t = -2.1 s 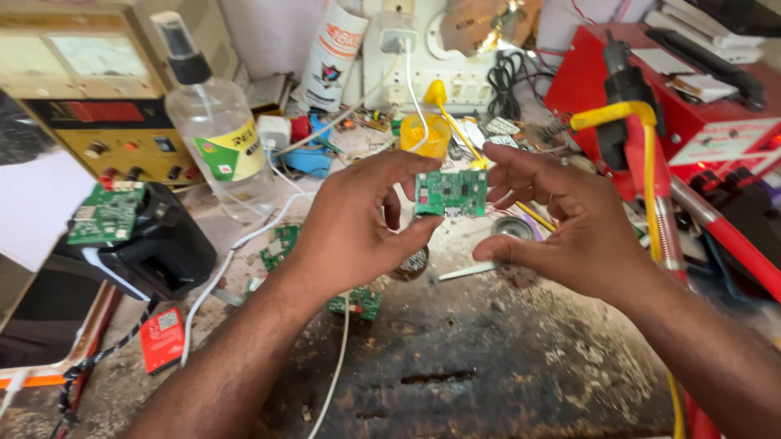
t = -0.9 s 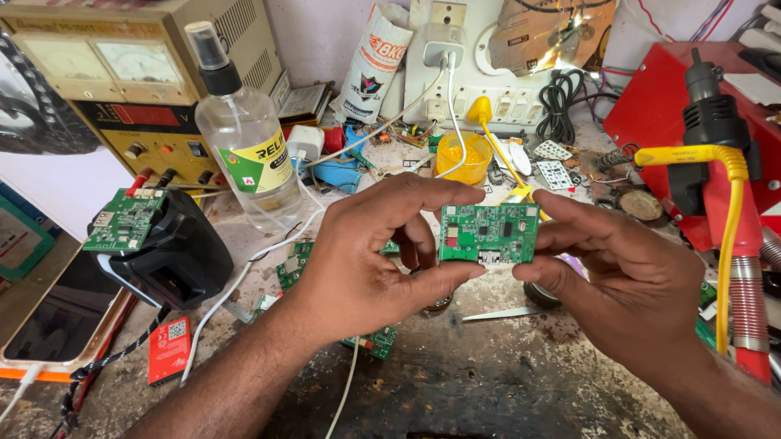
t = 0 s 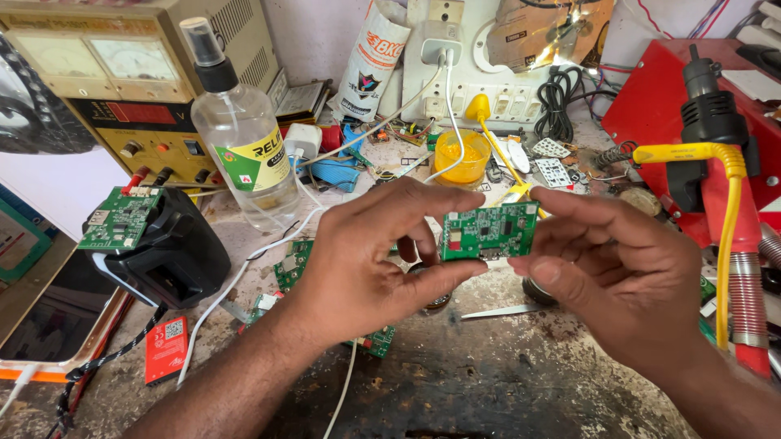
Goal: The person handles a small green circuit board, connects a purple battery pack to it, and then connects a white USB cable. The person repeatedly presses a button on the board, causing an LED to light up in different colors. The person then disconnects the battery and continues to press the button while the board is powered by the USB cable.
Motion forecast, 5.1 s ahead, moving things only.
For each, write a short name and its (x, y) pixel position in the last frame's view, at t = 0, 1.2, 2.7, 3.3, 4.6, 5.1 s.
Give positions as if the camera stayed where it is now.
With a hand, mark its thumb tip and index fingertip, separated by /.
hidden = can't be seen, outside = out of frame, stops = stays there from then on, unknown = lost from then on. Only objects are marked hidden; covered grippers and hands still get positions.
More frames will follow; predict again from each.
small green circuit board: (489, 232) (496, 193) (531, 240) (547, 243) (530, 244) (547, 256)
left hand: (468, 277)/(462, 200) (454, 241)/(445, 181) (464, 218)/(505, 297) (495, 253)/(525, 285) (517, 297)/(504, 204) (517, 299)/(510, 213)
right hand: (538, 268)/(541, 203) (626, 203)/(635, 204) (600, 242)/(606, 228) (603, 239)/(607, 223) (615, 260)/(592, 201) (617, 261)/(602, 200)

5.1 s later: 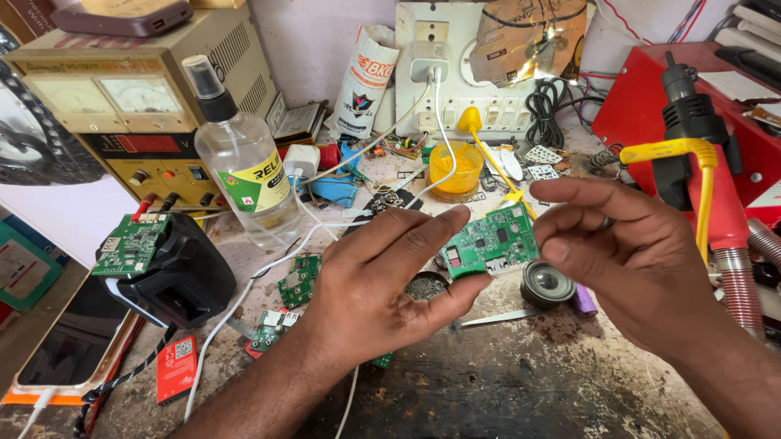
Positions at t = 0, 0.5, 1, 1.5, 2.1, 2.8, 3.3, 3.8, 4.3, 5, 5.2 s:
small green circuit board: (491, 241) (487, 242) (480, 234) (490, 252) (484, 246) (475, 236) (479, 251) (460, 227) (460, 228) (463, 226) (470, 232)
left hand: (474, 278)/(459, 210) (471, 278)/(456, 209) (466, 270)/(447, 204) (475, 287)/(464, 222) (466, 282)/(464, 224) (460, 274)/(450, 209) (467, 292)/(457, 216) (459, 270)/(439, 199) (462, 271)/(448, 202) (464, 265)/(442, 200) (471, 275)/(452, 211)
right hand: (556, 246)/(543, 197) (551, 249)/(535, 238) (564, 218)/(543, 213) (541, 252)/(528, 257) (534, 260)/(527, 243) (544, 224)/(529, 200) (508, 291)/(505, 220) (512, 275)/(519, 248) (524, 255)/(508, 231) (522, 246)/(516, 255) (523, 261)/(531, 219)

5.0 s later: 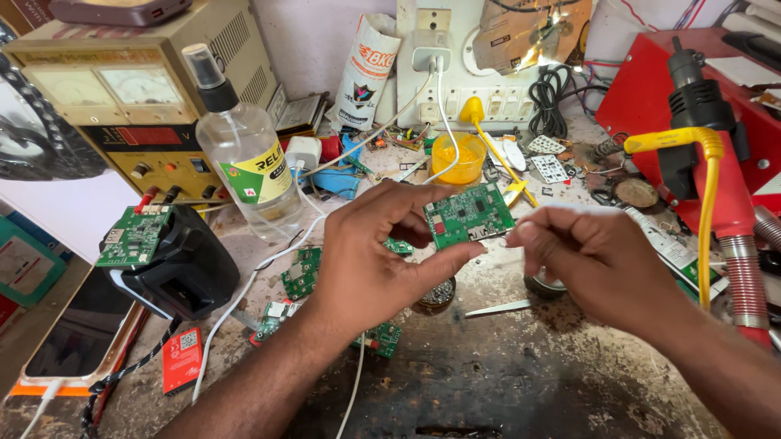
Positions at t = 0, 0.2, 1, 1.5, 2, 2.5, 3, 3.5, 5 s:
small green circuit board: (469, 216) (476, 221) (481, 252) (490, 233) (509, 265) (483, 210) (481, 219) (381, 160) (446, 224)
purple battery pack: (586, 280) (586, 280) (586, 280) (586, 280) hidden hidden hidden hidden (590, 245)
left hand: (470, 255)/(448, 189) (478, 265)/(458, 200) (490, 284)/(486, 246) (470, 250)/(472, 221) (487, 271)/(496, 246) (468, 252)/(461, 182) (466, 244)/(464, 188) (375, 172)/(366, 108) (441, 234)/(453, 182)
right hand: (528, 237)/(521, 246) (530, 251)/(538, 209) (506, 277)/(507, 253) (509, 271)/(537, 200) (503, 280)/(518, 262) (560, 214)/(516, 231) (515, 240)/(500, 230) (508, 248)/(512, 231) (618, 152)/(603, 156)

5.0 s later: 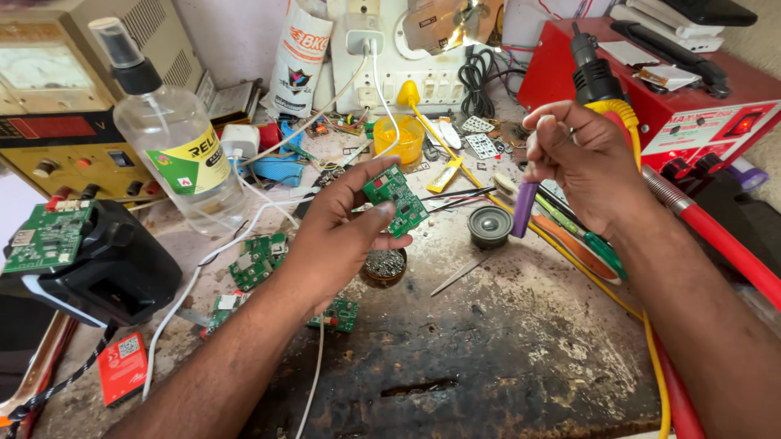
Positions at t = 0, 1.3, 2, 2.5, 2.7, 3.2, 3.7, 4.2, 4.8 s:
small green circuit board: (395, 201) (445, 227) (437, 219) stops
purple battery pack: (524, 209) (500, 272) (492, 274) (485, 276) (480, 277) (472, 280) (472, 272) (471, 277) (483, 274)
left hand: (392, 210)/(399, 161) (445, 254)/(443, 174) (445, 249)/(427, 189) (444, 245)/(425, 189) (444, 246)/(426, 190) (440, 244)/(424, 189) (443, 251)/(426, 197) stops
right hand: (540, 125)/(528, 129) (461, 215)/(455, 208) (448, 224)/(447, 212) (448, 224)/(446, 210) (452, 226)/(448, 212) (447, 230)/(445, 215) (447, 232)/(443, 217) (443, 230)/(487, 191) (445, 230)/(456, 222)

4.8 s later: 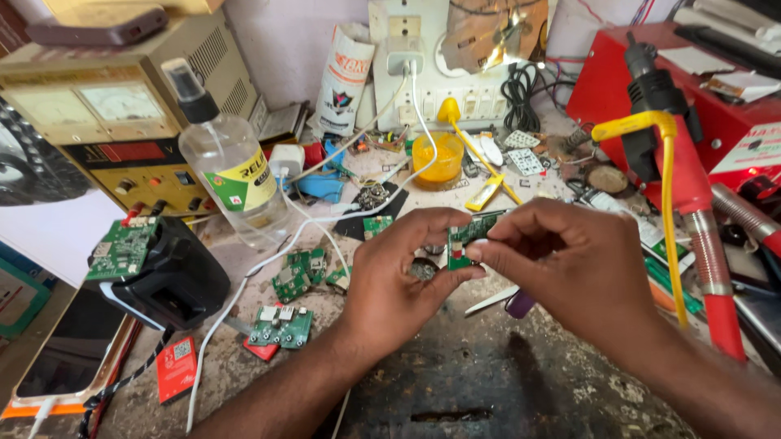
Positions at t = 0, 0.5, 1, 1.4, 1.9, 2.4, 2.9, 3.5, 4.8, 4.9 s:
small green circuit board: (471, 239) (469, 254) (464, 250) (465, 252) (438, 236) (446, 260) (456, 267) (464, 261) (455, 231) (456, 232)
purple battery pack: (521, 302) (533, 314) (527, 318) (530, 326) (505, 308) (493, 335) stops
white USB cable: (261, 263) (261, 263) (261, 263) (261, 263) (261, 263) (261, 263) (261, 263) (261, 263) (261, 263) (216, 355)
left hand: (478, 277)/(460, 219) (478, 287)/(464, 229) (476, 282)/(463, 225) (475, 281)/(466, 225) (436, 257)/(440, 195) (441, 262)/(457, 226) (454, 275)/(466, 222) (464, 268)/(475, 220) (464, 253)/(465, 206) (465, 252)/(466, 205)
right hand: (482, 252)/(494, 244) (480, 260)/(491, 259) (478, 258)/(482, 259) (479, 261)/(490, 263) (467, 283)/(494, 260) (470, 253)/(466, 230) (470, 259)/(467, 237) (481, 256)/(477, 236) outside/(159, 412) (206, 365)/(213, 342)

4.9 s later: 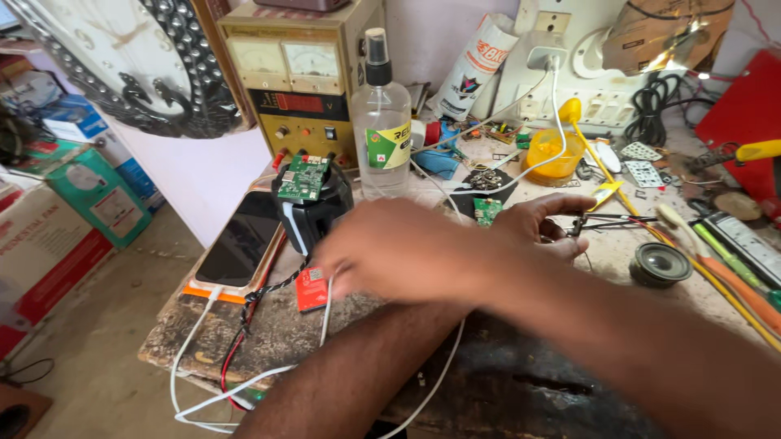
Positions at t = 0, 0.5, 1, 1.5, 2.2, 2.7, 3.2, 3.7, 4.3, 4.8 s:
small green circuit board: (576, 228) (574, 233) (571, 238) (571, 238) (572, 243) (573, 246) (578, 247) (574, 257) (586, 250) (571, 242)
white USB cable: (330, 293) (392, 221) (461, 210) (452, 192) (428, 185) (402, 220) (546, 163) (577, 159) (471, 217) (714, 209)
left hand: (583, 247)/(591, 205) (574, 256)/(587, 215) (578, 258)/(595, 215) (574, 260)/(594, 218) (590, 287)/(601, 225) (580, 265)/(585, 227) (582, 265)/(592, 221) (576, 276)/(572, 249) (575, 272)/(598, 228) (564, 242)/(585, 209)
right hand: (352, 290)/(356, 274) (499, 200)/(489, 185) (571, 140)/(566, 132) (592, 138)/(598, 126) (384, 313)/(384, 307) (449, 220)/(453, 204) (676, 171)/(684, 137) (496, 235)/(477, 240) (489, 192)/(443, 181) (625, 254)/(615, 232)

